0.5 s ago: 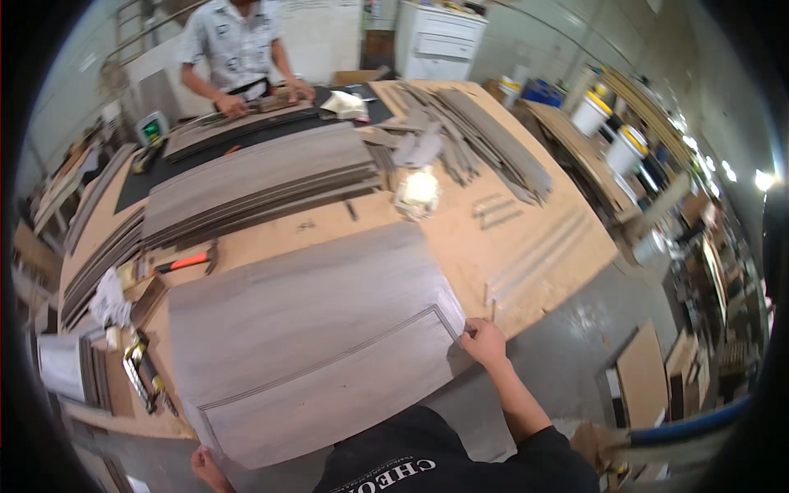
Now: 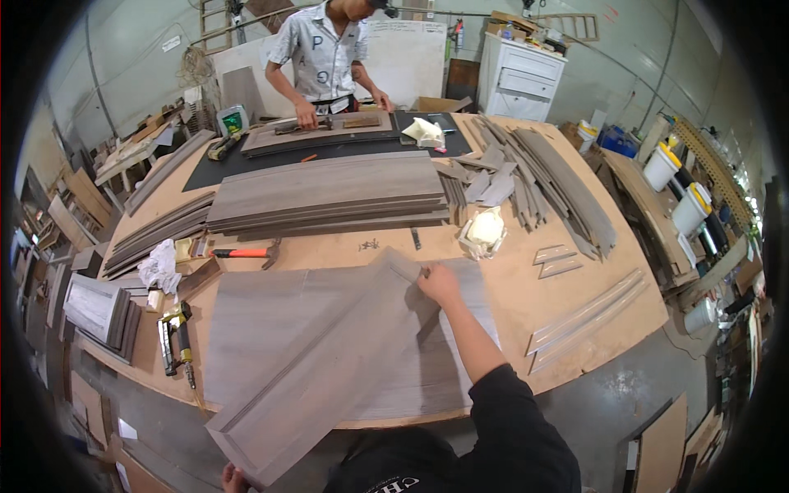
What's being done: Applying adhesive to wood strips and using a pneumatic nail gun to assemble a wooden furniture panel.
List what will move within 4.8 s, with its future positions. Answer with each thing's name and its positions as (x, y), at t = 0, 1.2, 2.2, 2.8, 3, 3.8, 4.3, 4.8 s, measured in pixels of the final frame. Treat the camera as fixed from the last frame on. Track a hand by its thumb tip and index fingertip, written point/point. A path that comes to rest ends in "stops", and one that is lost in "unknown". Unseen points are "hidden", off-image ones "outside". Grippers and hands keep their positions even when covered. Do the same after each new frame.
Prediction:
grey framed wooden panel: (327, 367) (292, 366) (275, 372) (280, 375) (276, 379) (276, 368) (280, 365) (268, 369)
left hand: (239, 469)/(239, 464) (274, 449)/(267, 439) (266, 439)/(247, 432) (283, 455)/(265, 447) (285, 456)/(267, 450) (245, 452)/(238, 446) (285, 466)/(275, 458) (290, 464)/(283, 464)
right hand: (421, 278)/(426, 272) (290, 446)/(271, 434) (287, 446)/(265, 433) (288, 448)/(265, 435) (289, 449)/(266, 437) stops

